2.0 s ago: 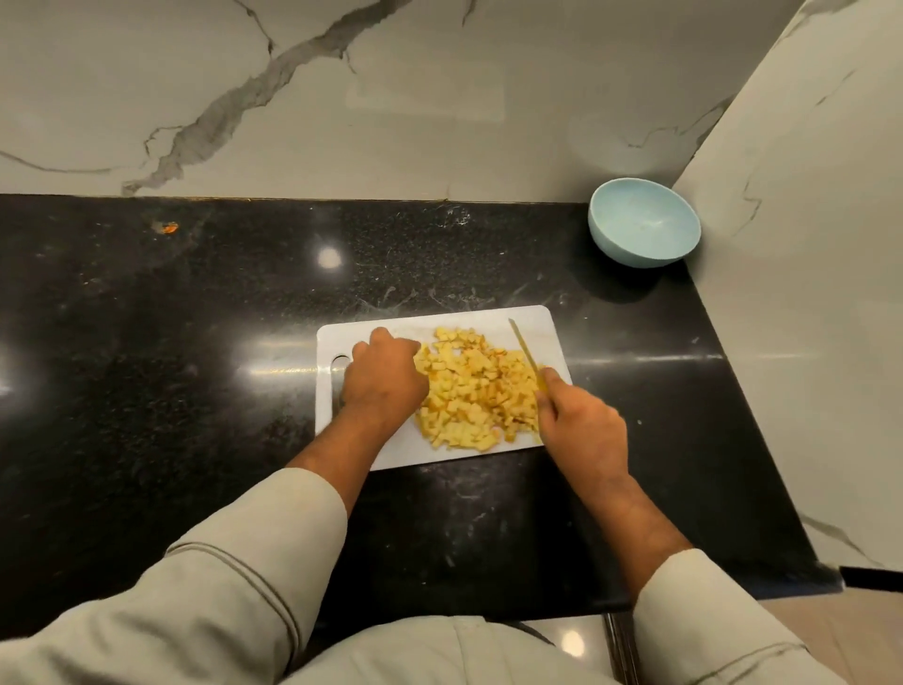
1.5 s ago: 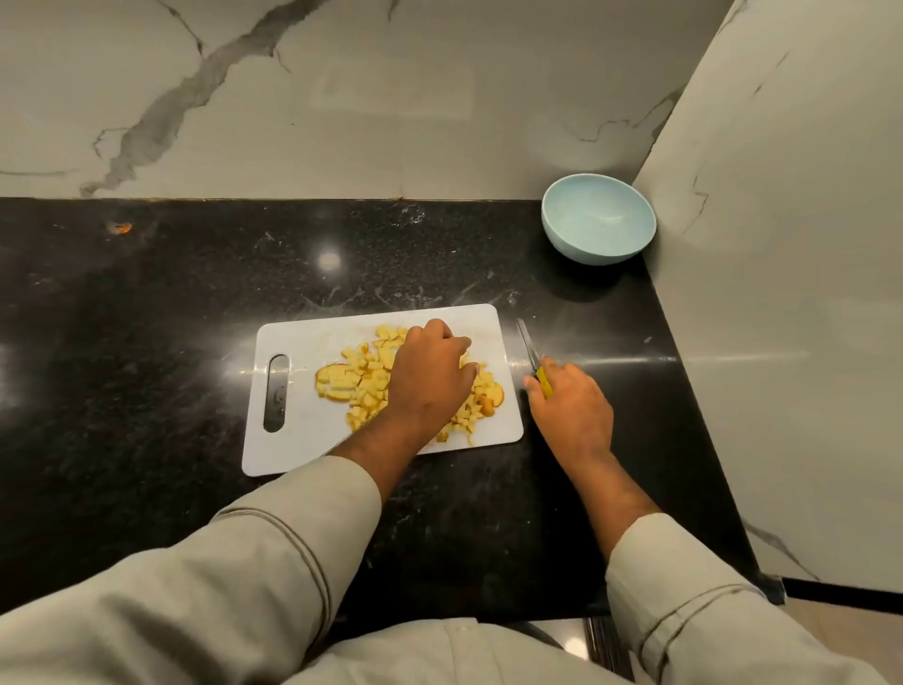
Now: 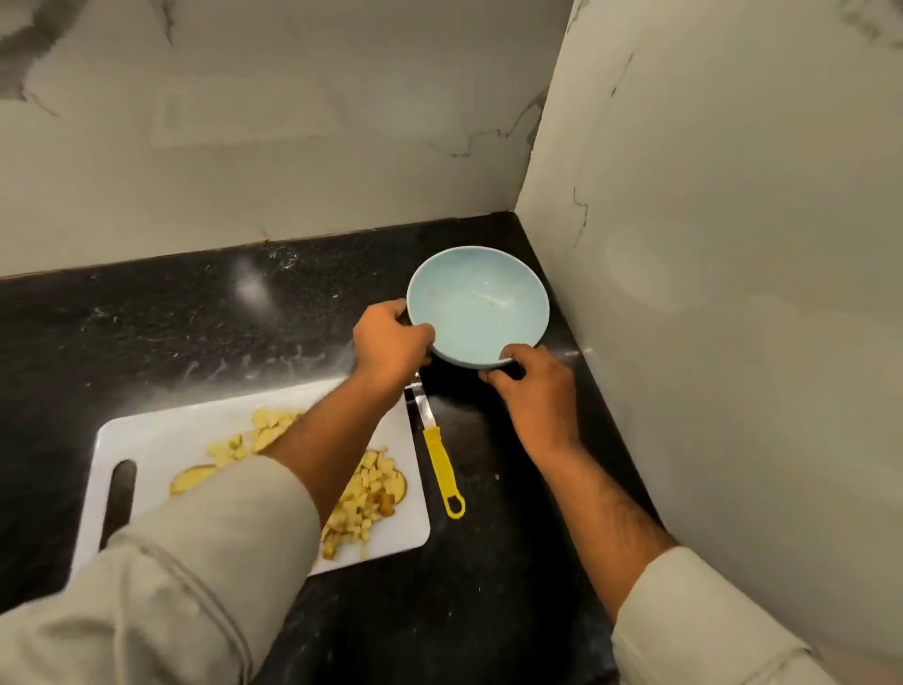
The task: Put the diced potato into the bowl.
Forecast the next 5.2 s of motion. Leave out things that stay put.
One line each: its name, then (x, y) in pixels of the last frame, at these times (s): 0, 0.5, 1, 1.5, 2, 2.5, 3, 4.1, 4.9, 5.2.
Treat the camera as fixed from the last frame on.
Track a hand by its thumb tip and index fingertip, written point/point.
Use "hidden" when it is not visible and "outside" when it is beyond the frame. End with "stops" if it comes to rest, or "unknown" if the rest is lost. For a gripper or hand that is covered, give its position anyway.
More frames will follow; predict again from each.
light blue bowl: (477, 306) (499, 419) stops
diced potato: (339, 487) (339, 487) (298, 487) (305, 476) (290, 471) (297, 444) (491, 396) (476, 427) stops
left hand: (423, 340)/(429, 315) (438, 459)/(433, 415) (248, 454)/(224, 428) (265, 443)/(269, 425) (245, 429)/(263, 409) (261, 403)/(269, 388) (480, 344)/(490, 342) (461, 360)/(482, 328) (204, 486)/(222, 455) (199, 494)/(217, 459)
right hand: (487, 374)/(495, 358) (506, 506)/(516, 475) (333, 491)/(348, 456) (290, 452)/(319, 426) (277, 433)/(272, 415) (293, 412)/(278, 393) (510, 353)/(485, 347) (504, 361)/(481, 379) (231, 583)/(222, 493) (235, 512)/(238, 450)

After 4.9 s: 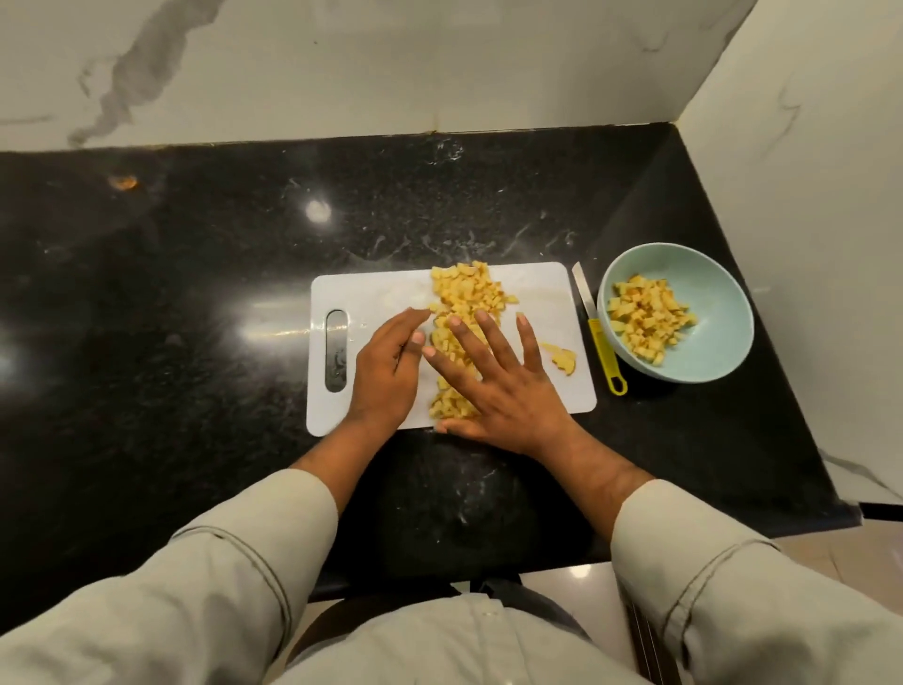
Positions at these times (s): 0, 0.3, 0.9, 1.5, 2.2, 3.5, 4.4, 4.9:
diced potato: (649, 318) (649, 318) (649, 318) (649, 318) (649, 318) (671, 315) (651, 306) (651, 306)
left hand: (416, 334)/(426, 312) (417, 338)/(426, 314) (454, 281)/(441, 258) (440, 276)/(446, 253) (437, 270)/(454, 259) (661, 225)/(685, 217) (485, 258)/(473, 245) (470, 260)/(461, 268)
right hand: (435, 415)/(435, 340) (447, 356)/(445, 308) (517, 316)/(538, 289) (484, 296)/(481, 276) (471, 275)/(456, 261) (750, 248)/(701, 253) (458, 394)/(476, 334) (423, 367)/(433, 344)

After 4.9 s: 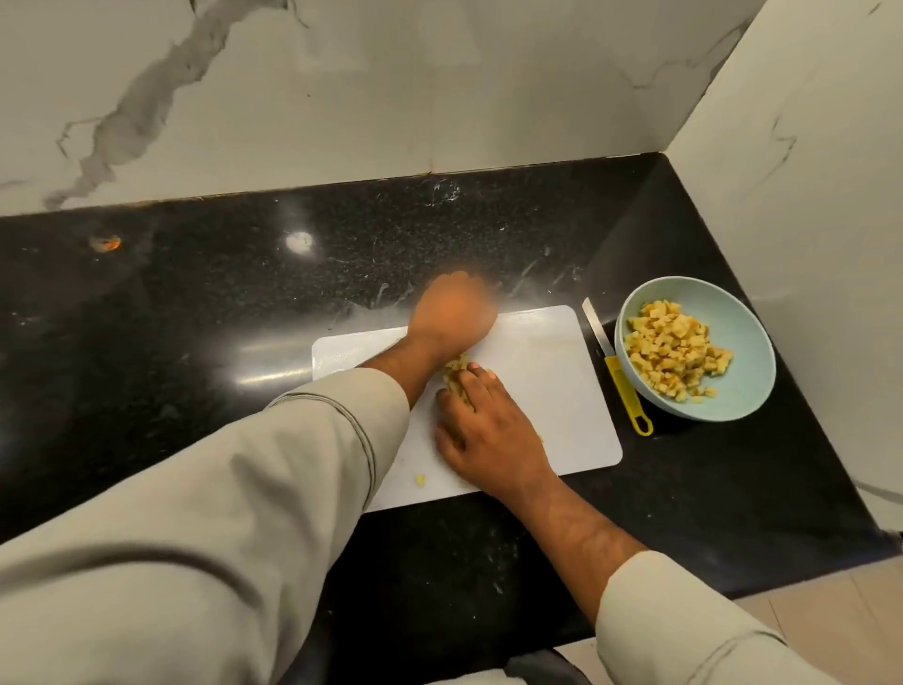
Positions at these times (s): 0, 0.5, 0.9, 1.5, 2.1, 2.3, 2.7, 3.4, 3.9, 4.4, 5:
left hand: (479, 304)/(471, 312) (461, 303)/(465, 309) (466, 300)/(461, 276) (439, 318)/(437, 315) (463, 310)/(460, 327) (420, 323)/(424, 328) (422, 341)/(427, 316) (429, 337)/(426, 312) (425, 335)/(425, 313) (439, 380)/(416, 344) (490, 359)/(496, 345)
right hand: (441, 421)/(448, 395) (508, 356)/(503, 349) (482, 344)/(481, 312) (536, 353)/(543, 323) (481, 342)/(479, 312) (474, 338)/(472, 306) (448, 313)/(437, 314) (457, 304)/(449, 305) (457, 312)/(460, 313) (455, 374)/(435, 349) (523, 363)/(515, 338)

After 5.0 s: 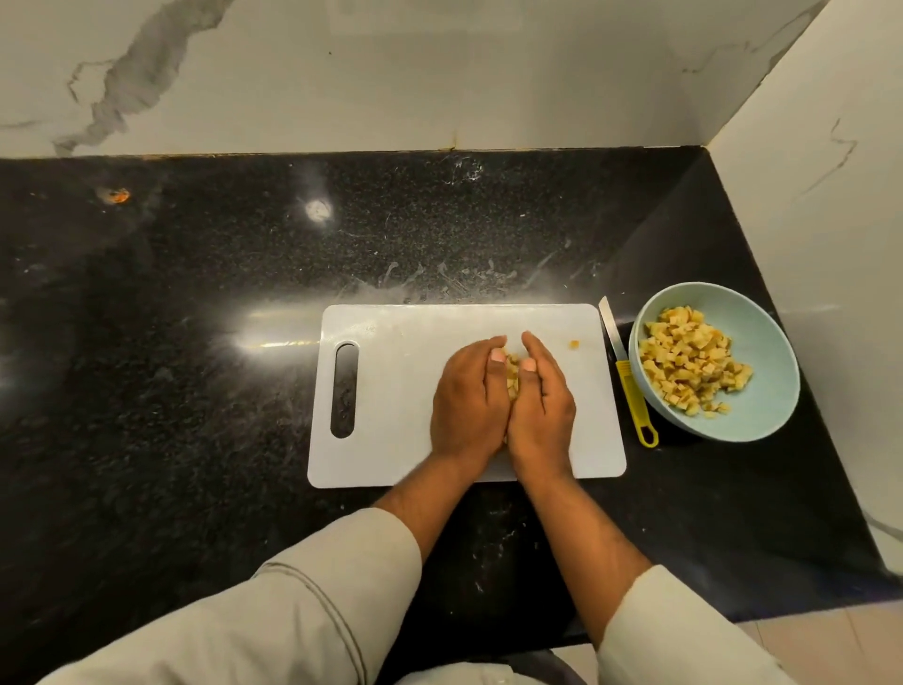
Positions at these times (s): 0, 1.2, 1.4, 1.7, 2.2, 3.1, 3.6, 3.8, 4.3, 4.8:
diced potato: (690, 360) (707, 326) (732, 340) (693, 363) stops
left hand: (496, 352)/(504, 338) (705, 280)/(720, 269) (723, 288)/(745, 284) (696, 271)/(725, 256) (637, 257)/(621, 237) (415, 339)/(417, 314) (420, 343)/(426, 319) (426, 346)/(432, 323) (438, 354)/(441, 328) (458, 349)/(455, 327)
right hand: (530, 360)/(525, 332) (755, 303)/(725, 268) (787, 304)/(758, 284) (808, 297)/(773, 275) (752, 293)/(735, 267) (441, 386)/(435, 352) (472, 378)/(469, 375) (486, 384)/(501, 349) (471, 376)/(485, 373) (545, 323)/(553, 336)

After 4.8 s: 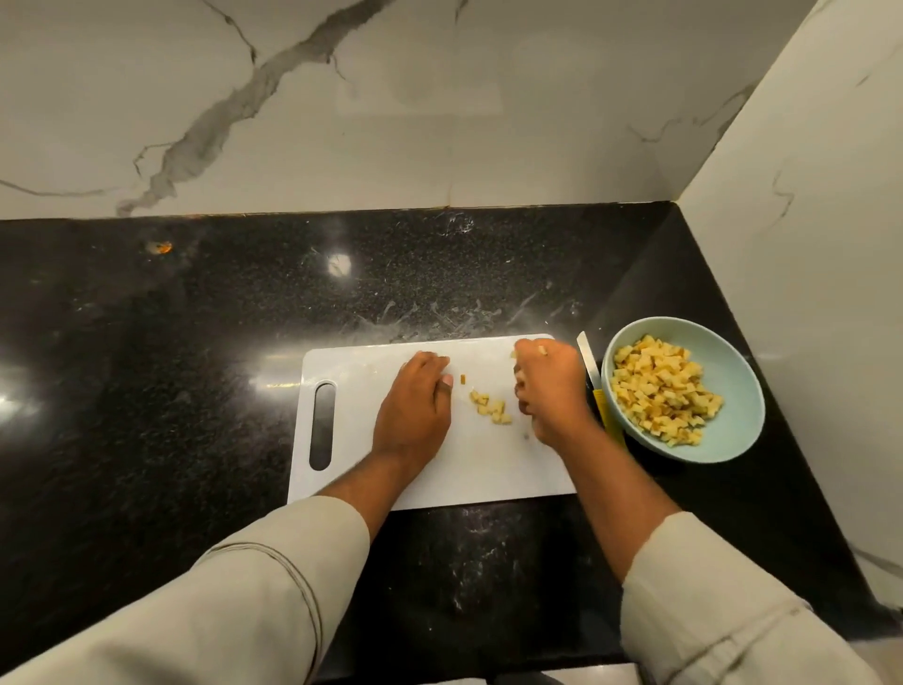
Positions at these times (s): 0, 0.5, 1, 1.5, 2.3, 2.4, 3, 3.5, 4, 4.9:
left hand: (443, 376)/(443, 357) (527, 372)/(503, 351) (463, 382)/(457, 369) (461, 402)/(470, 390) (427, 456)/(425, 414) (430, 454)/(436, 418) (433, 424)/(438, 425) (500, 410)/(500, 413) (657, 364)/(660, 357) (454, 423)/(462, 415)
right hand: (522, 352)/(527, 362) (661, 326)/(659, 345) (653, 315)/(644, 331) (528, 406)/(520, 399) (463, 420)/(452, 394) (495, 420)/(477, 390) (485, 420)/(474, 410) (551, 387)/(555, 375) (701, 348)/(686, 345) (507, 438)/(488, 410)

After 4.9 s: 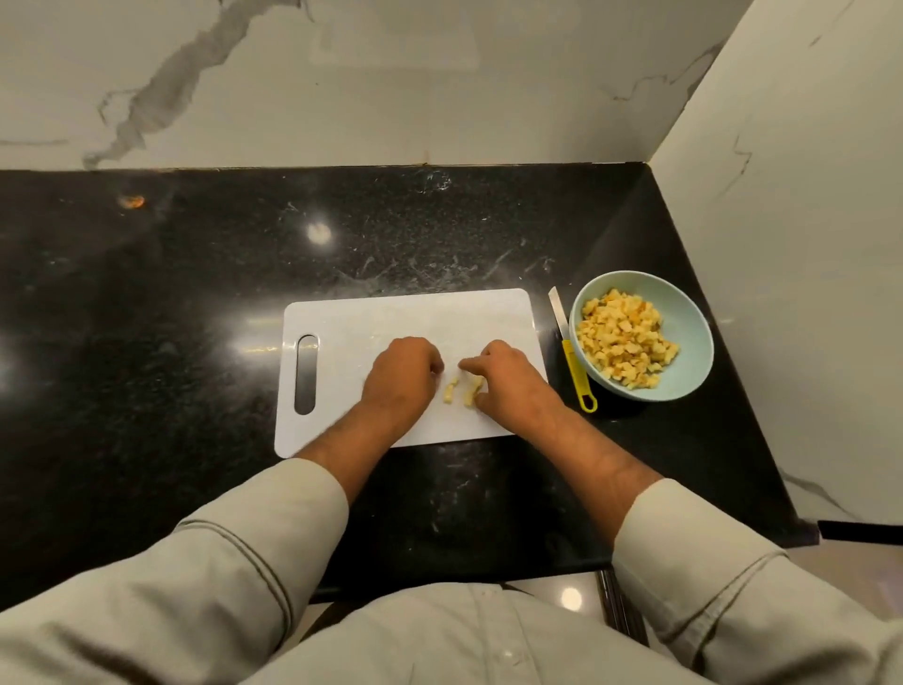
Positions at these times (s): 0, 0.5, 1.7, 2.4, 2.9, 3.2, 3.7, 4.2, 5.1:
left hand: (431, 370)/(438, 363) (452, 389)/(464, 377) (627, 312)/(629, 305) (548, 325)/(554, 324) (558, 326)/(556, 326) (563, 330)/(566, 341) (526, 326)/(533, 327) (474, 381)/(471, 378) (626, 300)/(622, 299)
right hand: (480, 384)/(463, 359) (480, 378)/(477, 374) (647, 319)/(637, 311) (617, 364)/(613, 356) (586, 424)/(573, 415) (593, 388)/(580, 386) (597, 336)/(587, 325) (514, 375)/(504, 373) (638, 322)/(633, 310)

